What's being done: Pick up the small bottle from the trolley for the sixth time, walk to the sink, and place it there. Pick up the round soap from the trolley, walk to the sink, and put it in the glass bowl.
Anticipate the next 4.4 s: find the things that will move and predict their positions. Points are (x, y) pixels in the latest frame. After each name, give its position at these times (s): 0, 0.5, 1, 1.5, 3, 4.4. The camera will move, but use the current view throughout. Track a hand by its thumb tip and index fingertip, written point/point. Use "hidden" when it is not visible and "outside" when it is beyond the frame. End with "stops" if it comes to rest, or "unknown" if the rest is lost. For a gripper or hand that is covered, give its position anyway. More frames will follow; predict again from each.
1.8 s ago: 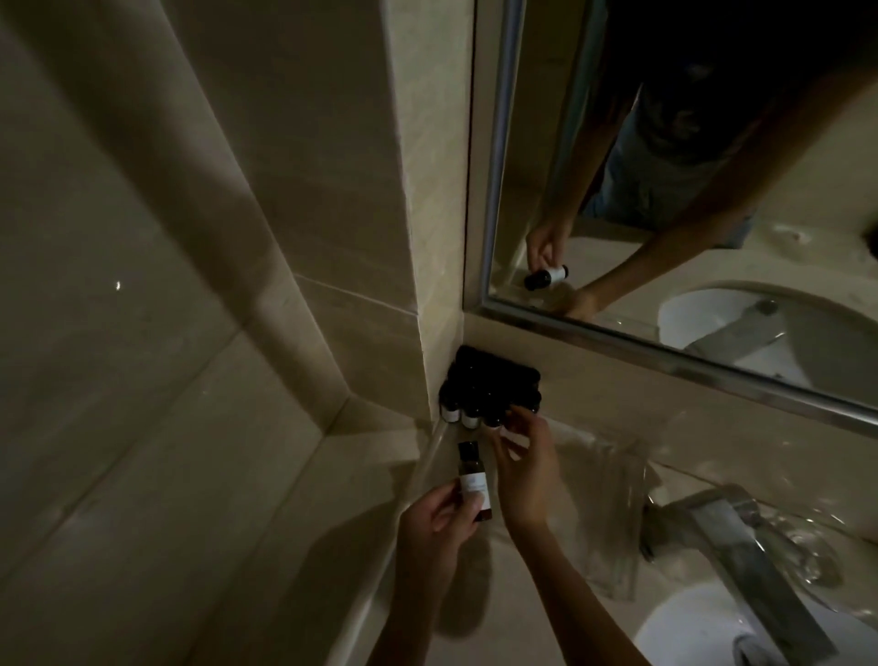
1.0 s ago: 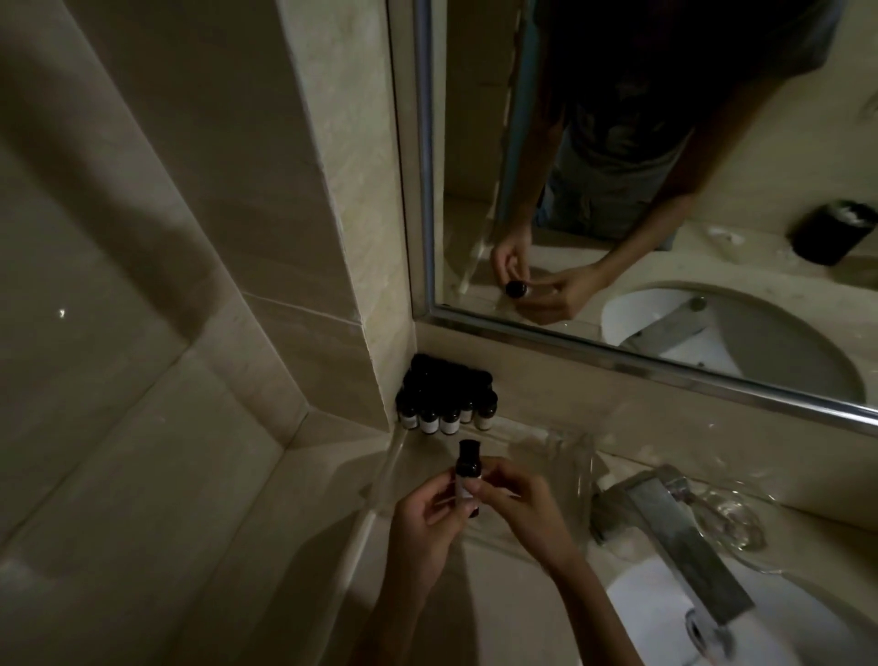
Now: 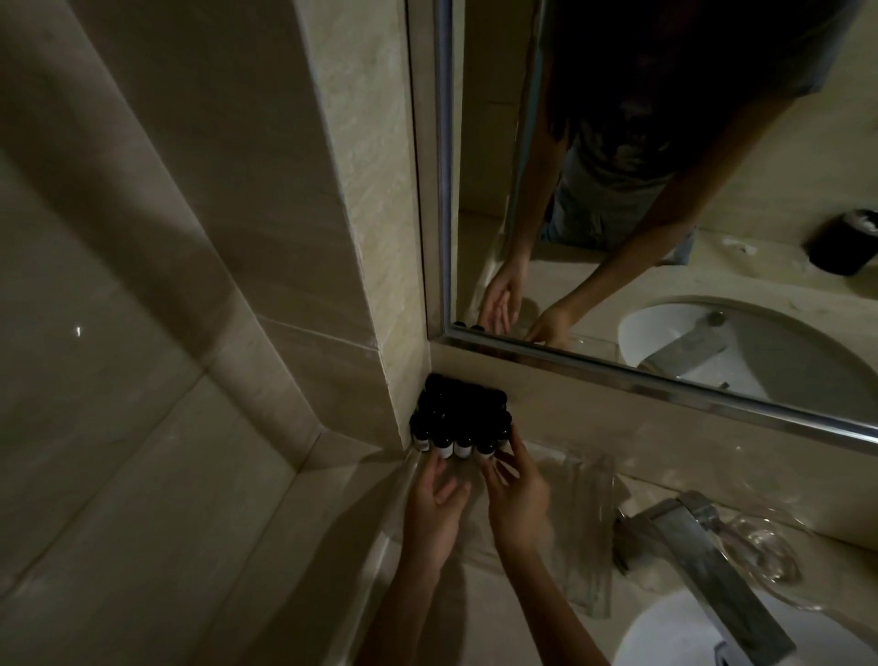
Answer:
left hand: (468, 482)/(444, 441) (474, 480)/(455, 441) (464, 491)/(447, 452) (430, 657)/(430, 625) unknown
right hand: (482, 455)/(512, 422) (479, 461)/(502, 425) (480, 473)/(506, 437) (513, 639)/(521, 602) unknown

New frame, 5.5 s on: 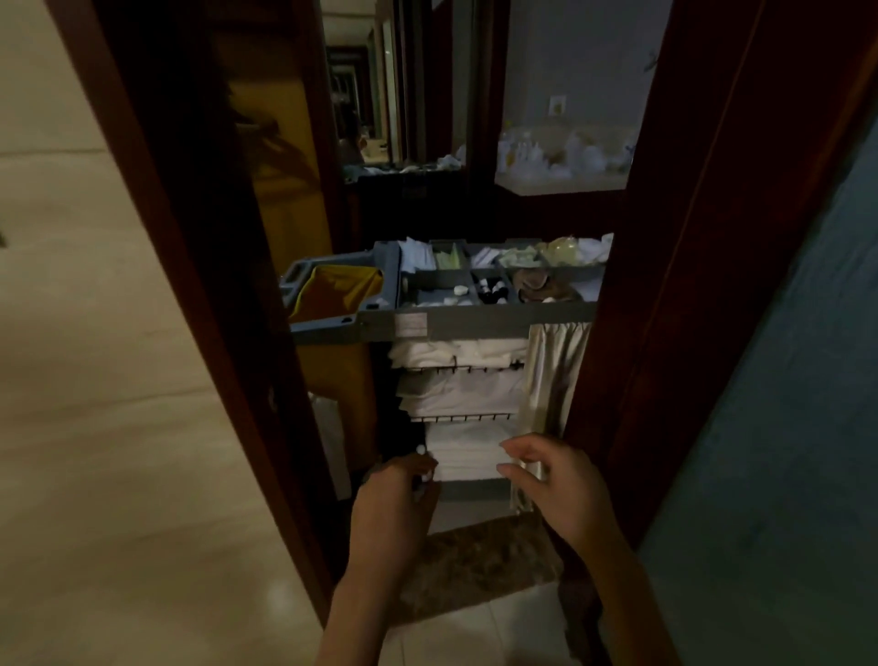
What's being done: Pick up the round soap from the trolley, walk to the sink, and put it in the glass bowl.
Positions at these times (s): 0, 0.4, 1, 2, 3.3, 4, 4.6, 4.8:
left hand: (435, 477)/(438, 457) (455, 427)/(457, 417) (428, 328)/(428, 319) (404, 277)/(405, 272) (405, 264)/(407, 260) (429, 287)/(429, 286) (428, 304)/(428, 304) (428, 304)/(427, 303)
right hand: (498, 471)/(498, 449) (502, 429)/(504, 414) (462, 327)/(462, 319) (431, 276)/(433, 272) (426, 263)/(427, 257) (435, 288)/(435, 284) (436, 307)/(429, 299) (435, 307)/(430, 299)

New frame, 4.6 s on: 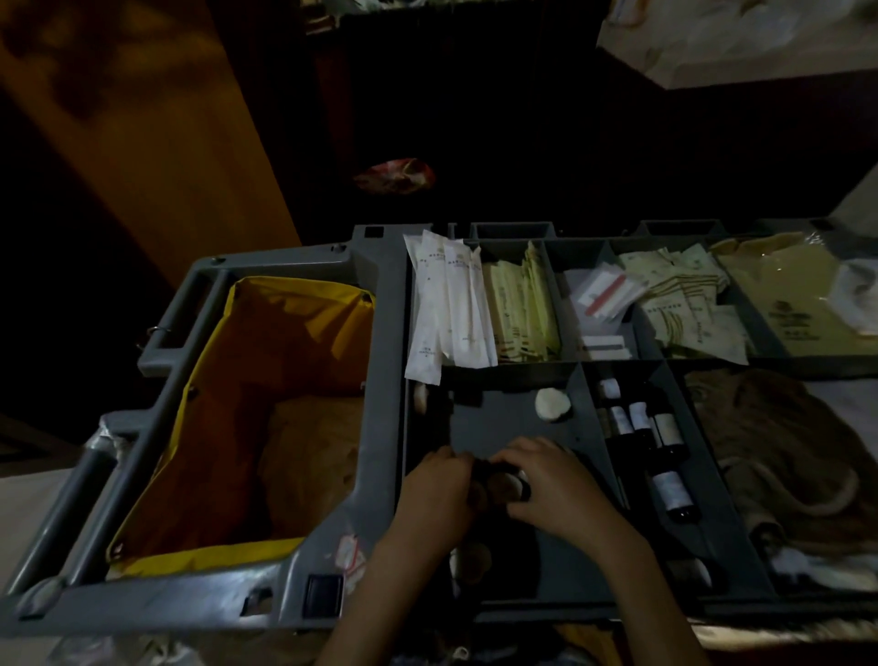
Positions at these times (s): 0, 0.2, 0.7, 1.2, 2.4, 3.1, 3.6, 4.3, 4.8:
round white soap: (475, 496) (475, 494) (466, 465) (465, 460) outside hidden hidden hidden hidden
round cream-white soap: (503, 489) (503, 489) (503, 489) (513, 489) outside hidden hidden hidden hidden
left hand: (480, 480)/(477, 459) (480, 483)/(475, 467) (481, 452)/(472, 446) (474, 457)/(465, 420) outside unknown
right hand: (500, 496)/(480, 457) (498, 499)/(482, 454) (507, 498)/(493, 452) (505, 493)/(504, 457) outside unknown

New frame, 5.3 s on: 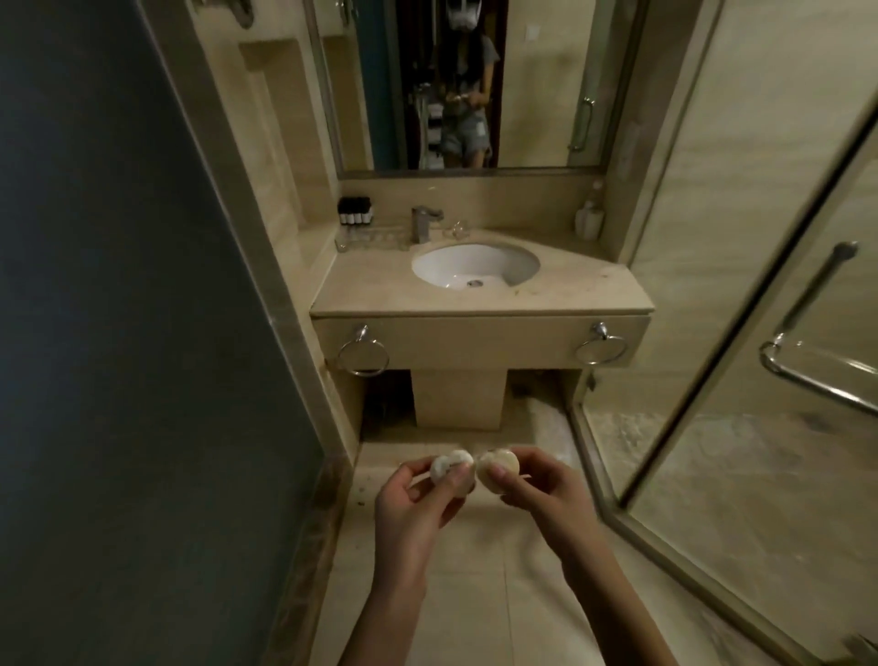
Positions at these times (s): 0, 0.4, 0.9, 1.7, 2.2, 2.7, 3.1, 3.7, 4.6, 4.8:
round white soap: (453, 471) (523, 389) (474, 320) (393, 280) (426, 238) (471, 211) (470, 206) (461, 218) stops
round cream-white soap: (498, 470) (561, 387) (498, 316) (410, 271) (443, 232) (485, 205) (482, 201) (471, 211) (466, 220) (466, 222)
left hand: (470, 471)/(449, 457) (534, 387)/(516, 383) (479, 318)/(473, 318) (397, 276)/(395, 280) (430, 235)/(427, 239) (473, 209)/(470, 212) (470, 204)/(469, 208) (462, 216)/(458, 220) stops
right hand: (487, 470)/(484, 460) (556, 386)/(548, 384) (495, 316)/(494, 321) (408, 277)/(409, 276) (440, 235)/(440, 236) (482, 208)/(482, 209) (480, 205)/(480, 205) (469, 214)/(471, 213) (467, 222)/(471, 222) (467, 224)/(471, 224)

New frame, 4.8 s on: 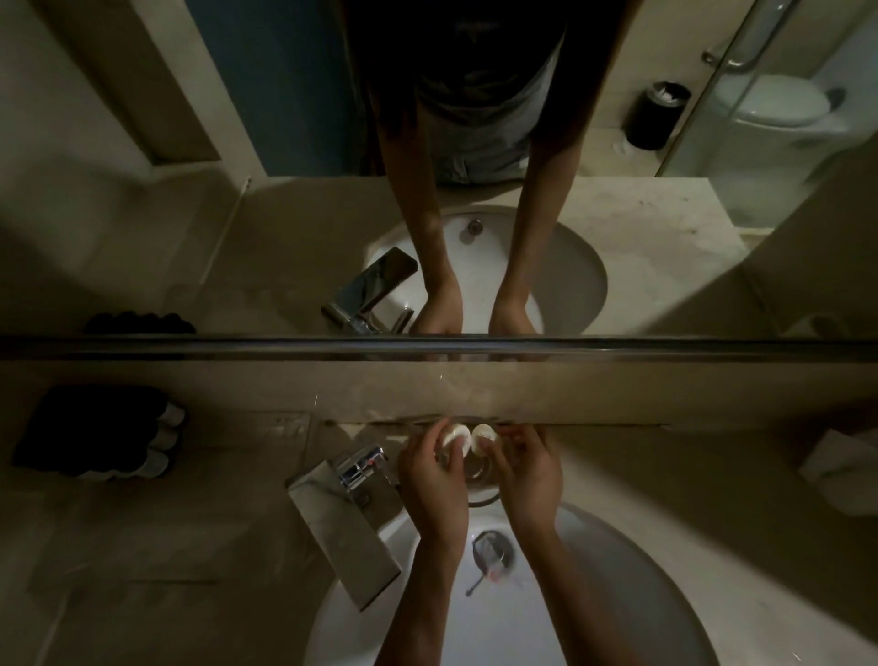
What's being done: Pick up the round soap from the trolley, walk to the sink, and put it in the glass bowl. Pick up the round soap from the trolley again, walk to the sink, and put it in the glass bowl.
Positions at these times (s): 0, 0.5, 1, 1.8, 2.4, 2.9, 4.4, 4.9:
left hand: (462, 440)/(451, 418) (472, 460)/(451, 433) (468, 465)/(448, 435) outside/(496, 662) outside outside unknown
right hand: (485, 443)/(495, 435) (487, 443)/(491, 433) (485, 459)/(495, 433) outside/(567, 658) outside outside unknown

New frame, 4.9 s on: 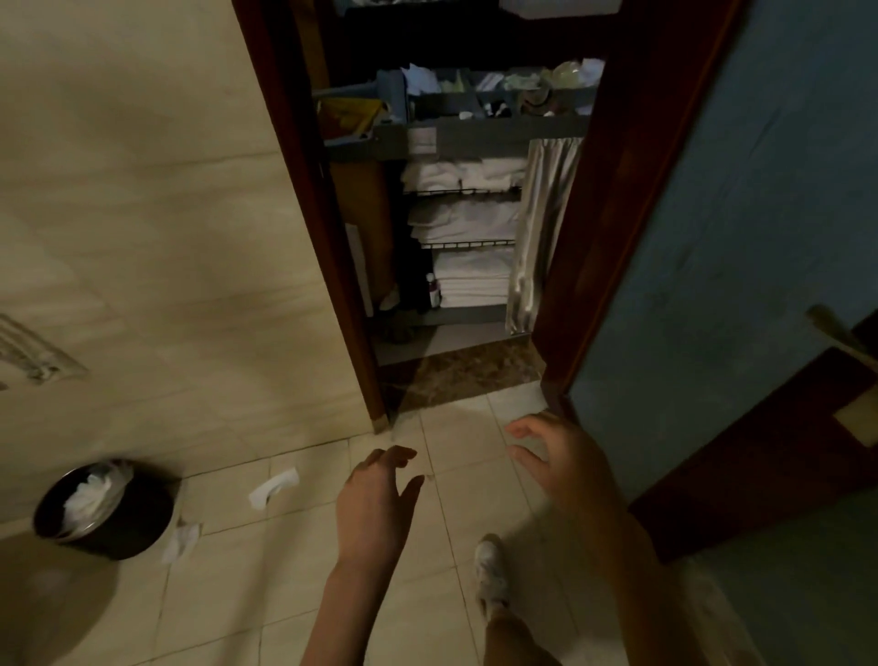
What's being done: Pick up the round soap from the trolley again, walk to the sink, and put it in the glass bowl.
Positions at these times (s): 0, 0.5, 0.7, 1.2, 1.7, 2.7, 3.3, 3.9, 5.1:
round white soap: hidden hidden hidden (458, 118) (458, 118) (462, 129) (447, 119) (401, 111) (434, 109)
round white soap: hidden hidden hidden hidden (418, 132) (418, 132) (418, 132) (419, 131) (442, 94)
left hand: (424, 474)/(417, 446) (472, 301)/(468, 291) (466, 278)/(461, 271) (437, 186)/(438, 179) (435, 173)/(433, 168) (463, 120)/(465, 115) (452, 113)/(449, 107) (407, 103)/(402, 98) (439, 98)/(435, 99)
right hand: (509, 451)/(505, 438) (529, 294)/(527, 286) (526, 275)/(522, 271) (478, 185)/(475, 181) (462, 162)/(459, 156) (474, 98)/(473, 97) (457, 100)/(455, 99) (416, 127)/(416, 125) (440, 99)/(438, 92)

